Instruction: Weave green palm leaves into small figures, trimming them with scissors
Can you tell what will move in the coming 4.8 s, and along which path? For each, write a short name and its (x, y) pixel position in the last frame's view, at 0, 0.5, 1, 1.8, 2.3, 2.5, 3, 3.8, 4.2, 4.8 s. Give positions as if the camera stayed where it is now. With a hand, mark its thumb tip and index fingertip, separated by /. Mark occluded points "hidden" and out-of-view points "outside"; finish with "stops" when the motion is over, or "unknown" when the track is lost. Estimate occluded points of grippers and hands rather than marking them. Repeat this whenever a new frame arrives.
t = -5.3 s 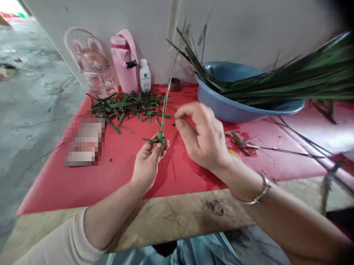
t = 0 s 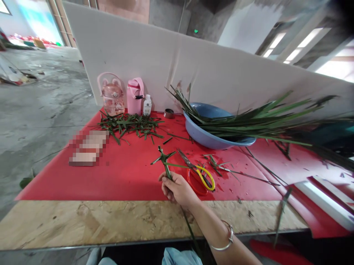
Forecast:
woven green palm leaf figure: (164, 159) (163, 159) (155, 148) (159, 156) (156, 151) (155, 152) (157, 147) (166, 155) (170, 152) (169, 152)
right hand: (161, 176)/(160, 180) (161, 176)/(159, 180) (157, 160)/(155, 173) (166, 155)/(163, 159) (166, 159)/(165, 155) (174, 156)/(174, 158) (184, 153)/(180, 162) (170, 156)/(169, 159) (174, 153)/(172, 155) (174, 151)/(171, 153)

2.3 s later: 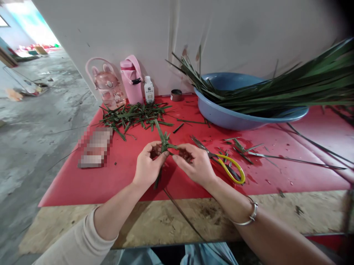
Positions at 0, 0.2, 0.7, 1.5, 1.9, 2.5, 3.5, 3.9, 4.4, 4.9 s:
woven green palm leaf figure: (164, 146) (163, 147) (165, 141) (177, 149) (181, 146) (180, 146) (178, 151) (176, 151) (175, 148) (174, 146)
left hand: (168, 152)/(164, 145) (164, 152)/(160, 150) (164, 151)/(160, 141) (175, 150)/(173, 146) (179, 150)/(176, 147) (179, 150)/(173, 151) (176, 147)/(174, 147) (171, 145)/(170, 142) (173, 147)/(171, 144) (171, 146)/(172, 148)
right hand: (178, 154)/(177, 149) (188, 151)/(187, 152) (201, 145)/(196, 157) (182, 150)/(181, 153) (187, 146)/(185, 148) (186, 144)/(184, 146) (186, 150)/(183, 152) (183, 149)/(183, 148) (181, 154)/(181, 149) (182, 148)/(184, 147)

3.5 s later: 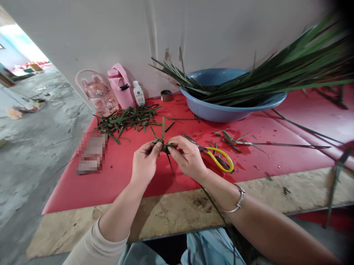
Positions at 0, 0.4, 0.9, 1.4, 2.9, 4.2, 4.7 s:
scissors with yellow and red handles: (210, 154) (210, 154) (210, 154) (210, 154) (210, 154) (210, 154) (202, 152)
left hand: (162, 144)/(162, 145) (158, 143)/(158, 141) (160, 144)/(160, 143) (159, 144)/(160, 146) (158, 146)/(171, 147) (158, 146)/(158, 145) (157, 145)/(158, 146)
right hand: (171, 146)/(169, 148) (168, 146)/(170, 144) (168, 151)/(167, 145) (168, 144)/(171, 144) (169, 145)/(172, 149) (171, 142)/(169, 144) (206, 159)/(203, 148)

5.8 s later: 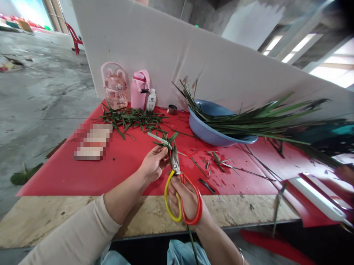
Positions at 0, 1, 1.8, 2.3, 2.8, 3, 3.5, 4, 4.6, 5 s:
woven green palm leaf figure: (168, 146) (177, 159) (176, 157) (174, 154) (175, 153) (176, 154) (176, 155) (173, 151) (177, 145) (174, 148)
scissors with yellow and red handles: (180, 184) (210, 149) (210, 154) (220, 152) (207, 167) (204, 165) (204, 164) (198, 158) (204, 156) (204, 156)
left hand: (169, 149)/(166, 148) (177, 159)/(178, 161) (174, 156)/(177, 156) (174, 155)/(176, 153) (176, 156)/(177, 151) (178, 158)/(178, 152) (178, 157)/(179, 153) (174, 153)/(174, 151) (174, 145)/(170, 144) (169, 147)/(165, 148)
right hand: (171, 179)/(173, 191) (220, 149)/(200, 145) (215, 154)/(200, 150) (217, 157)/(206, 144) (203, 174)/(203, 168) (200, 173)/(191, 161) (200, 170)/(194, 164) (197, 159)/(195, 152) (177, 147)/(174, 144) (174, 148)/(172, 146)

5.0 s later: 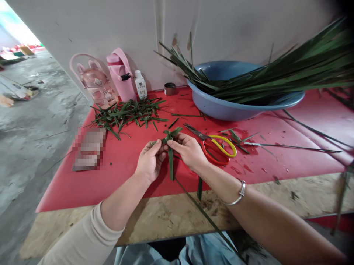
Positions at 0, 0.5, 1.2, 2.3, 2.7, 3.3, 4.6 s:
woven green palm leaf figure: (170, 141) (165, 141) (169, 149) (170, 158) (169, 158) (168, 155) (177, 166)
left hand: (163, 141)/(160, 143) (162, 144)/(156, 144) (175, 154)/(174, 152) (170, 152)/(169, 152) (166, 152)/(165, 152) (162, 143)/(160, 144) (175, 165)/(174, 134)
right hand: (168, 141)/(167, 139) (167, 153)/(167, 141) (171, 144)/(170, 145) (169, 156)/(172, 155) (168, 152)/(168, 154) (171, 145)/(172, 147) (178, 150)/(173, 148)

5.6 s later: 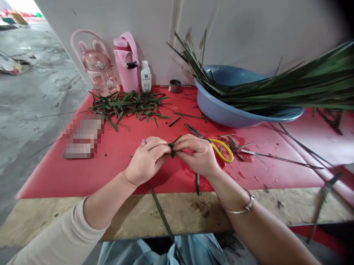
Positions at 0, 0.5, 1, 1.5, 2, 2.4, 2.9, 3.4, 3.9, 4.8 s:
woven green palm leaf figure: (172, 150) (168, 154) (172, 156) (168, 153) (169, 154) (170, 154) (167, 147) (169, 140) (168, 140) (165, 143)
left hand: (168, 153)/(170, 155) (169, 157)/(169, 157) (169, 153)/(169, 153) (165, 152)/(168, 152) (165, 151)/(165, 154) (169, 151)/(169, 152) (166, 141)/(159, 141) (166, 142)/(160, 142) (169, 146)/(168, 142) (171, 149)/(166, 142)
right hand: (176, 151)/(174, 152) (173, 157)/(170, 158) (173, 150)/(173, 150) (171, 150)/(168, 152) (174, 150)/(168, 154) (174, 148)/(170, 150) (197, 128)/(188, 128) (169, 147)/(168, 143) (172, 150)/(170, 151) (174, 145)/(172, 143)

